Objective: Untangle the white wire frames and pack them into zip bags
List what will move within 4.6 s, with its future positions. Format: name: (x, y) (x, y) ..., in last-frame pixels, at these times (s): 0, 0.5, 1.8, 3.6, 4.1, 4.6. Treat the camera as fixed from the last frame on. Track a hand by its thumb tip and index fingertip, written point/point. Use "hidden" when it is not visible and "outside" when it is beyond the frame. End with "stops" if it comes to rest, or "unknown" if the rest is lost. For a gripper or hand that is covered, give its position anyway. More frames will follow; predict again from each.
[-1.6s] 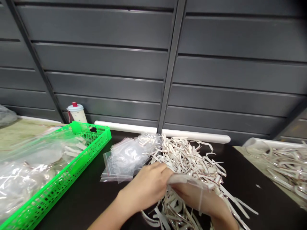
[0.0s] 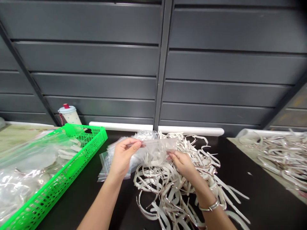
clear zip bag: (154, 155) (162, 161) (166, 160) hidden (46, 163) (46, 163)
stacked bundle of white wire frames: (156, 158) (161, 162) (166, 165) hidden hidden hidden
left hand: (142, 142)/(141, 143) (151, 154)/(149, 159) (153, 146)/(150, 150) unknown
right hand: (170, 154)/(164, 156) (175, 163)/(172, 154) (183, 154)/(182, 155) outside unknown

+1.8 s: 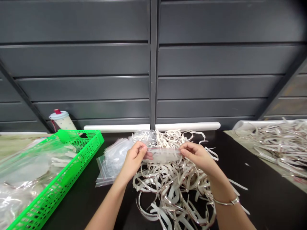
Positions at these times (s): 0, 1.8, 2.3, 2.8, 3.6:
clear zip bag: (163, 160) hidden (34, 175) stops
loose bunch of white wire frames: hidden hidden hidden (169, 165) (159, 158)
right hand: (179, 152)/(178, 153) outside unknown

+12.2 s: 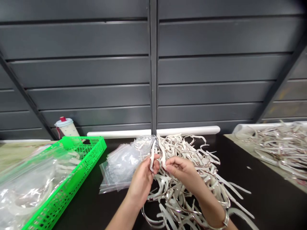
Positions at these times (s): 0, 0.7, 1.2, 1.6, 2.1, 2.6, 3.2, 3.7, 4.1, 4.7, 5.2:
loose bunch of white wire frames: (153, 155) (141, 154) (131, 150) (134, 150) (121, 145) (115, 146) (149, 155) (156, 155) (143, 149) (137, 147) (136, 147)
left hand: (152, 157)/(157, 157) (141, 155)/(144, 156) (130, 154)/(133, 157) (135, 154)/(138, 156) (123, 151)/(126, 154) (116, 151)/(119, 154) (154, 163)/(159, 163) (161, 168)/(164, 167) (149, 160)/(152, 158) (144, 157)/(146, 156) (142, 155)/(144, 153)
right hand: (163, 166)/(164, 170) (177, 159)/(175, 164) (164, 179)/(163, 179) (163, 182)/(162, 178) (157, 160)/(158, 155) (185, 167)/(184, 167) (179, 163)/(166, 153) (184, 160)/(178, 143) (193, 153)/(194, 146) (174, 157)/(168, 152) (177, 153)/(173, 146)

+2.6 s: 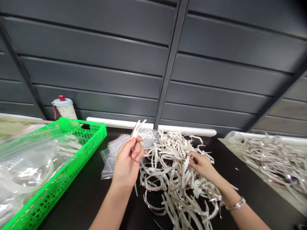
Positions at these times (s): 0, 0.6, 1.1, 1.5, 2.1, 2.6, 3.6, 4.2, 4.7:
loose bunch of white wire frames: (137, 132) (168, 146) (172, 147) (162, 140) (157, 137) (155, 136) (163, 142) (176, 151) (160, 138)
left hand: (138, 138)/(141, 141) (174, 154)/(176, 154) (179, 159)/(179, 159) (170, 151)/(169, 149) (166, 147)/(164, 146) (162, 145)/(161, 143) (173, 152)/(169, 153) (186, 170)/(182, 162) (166, 147)/(165, 151)
right hand: (189, 162)/(188, 162) (194, 157)/(182, 147) (200, 154)/(198, 138) (196, 151)/(197, 144) (181, 152)/(174, 146) (184, 148)/(179, 142) (180, 159)/(176, 146) (185, 157)/(185, 137) (174, 160)/(171, 159)

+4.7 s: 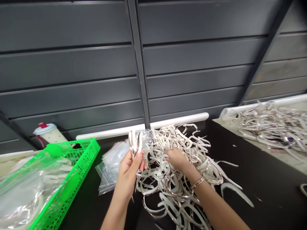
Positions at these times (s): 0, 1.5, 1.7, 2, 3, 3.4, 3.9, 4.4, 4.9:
loose bunch of white wire frames: (136, 144) (147, 152) (136, 149) (131, 149) (154, 152) (166, 154) (167, 158) (169, 158) (169, 156)
left hand: (142, 153)/(145, 155) (157, 168)/(152, 161) (145, 157)/(142, 155) (129, 148)/(138, 146) (156, 164)/(162, 164) (168, 170)/(172, 173) (170, 171)/(175, 182) (170, 175)/(173, 179) (170, 173)/(178, 179)
right hand: (167, 157)/(163, 157) (172, 153)/(160, 149) (159, 167)/(156, 170) (160, 166)/(162, 172) (160, 167)/(163, 172) (162, 167)/(161, 171) (167, 160)/(164, 170) (161, 161)/(150, 159) (164, 158)/(151, 153)

